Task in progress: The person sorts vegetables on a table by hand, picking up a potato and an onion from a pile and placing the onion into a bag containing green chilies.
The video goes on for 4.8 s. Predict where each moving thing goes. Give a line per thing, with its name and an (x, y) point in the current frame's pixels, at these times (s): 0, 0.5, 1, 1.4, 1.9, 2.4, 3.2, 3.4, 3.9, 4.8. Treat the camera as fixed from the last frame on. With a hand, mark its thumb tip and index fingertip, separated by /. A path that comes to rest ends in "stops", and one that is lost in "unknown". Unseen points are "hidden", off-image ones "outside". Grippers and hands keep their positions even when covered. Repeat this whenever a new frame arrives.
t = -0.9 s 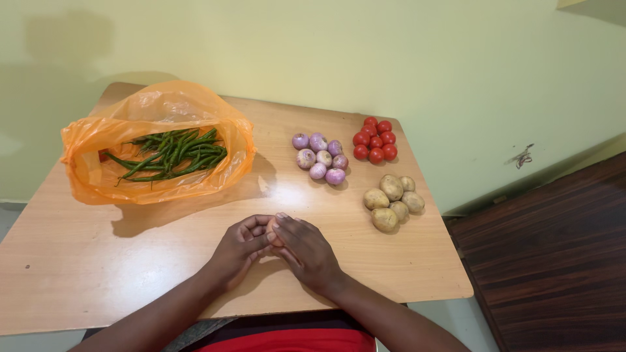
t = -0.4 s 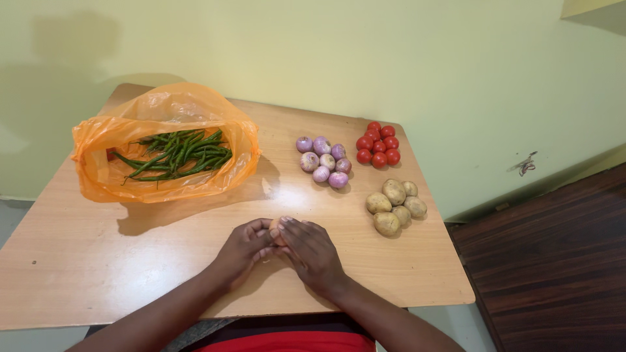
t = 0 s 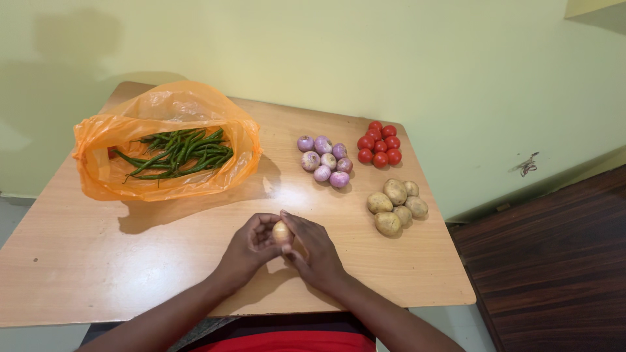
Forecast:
left hand: (284, 246)/(283, 223) (286, 249)/(284, 224) (285, 249)/(285, 227) (274, 227)/(280, 224) (281, 239)/(286, 228) (283, 236)/(290, 230) (278, 231)/(286, 226) (285, 247)/(290, 228) (288, 252)/(290, 232) (285, 245)/(280, 217)
right hand: (283, 252)/(284, 213) (287, 255)/(283, 217) (283, 253)/(281, 223) (282, 247)/(281, 224) (282, 250)/(281, 224) (287, 252)/(284, 219) (286, 245)/(284, 224) (291, 257)/(284, 224) (285, 256)/(279, 231) (285, 255)/(285, 222)

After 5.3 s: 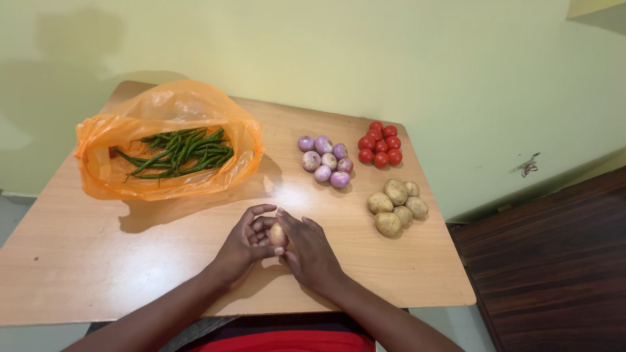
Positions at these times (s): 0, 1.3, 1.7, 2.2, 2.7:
left hand: (280, 247)/(275, 209) (284, 252)/(277, 214) (272, 227)/(281, 217) (276, 234)/(286, 224) (284, 238)/(284, 211)

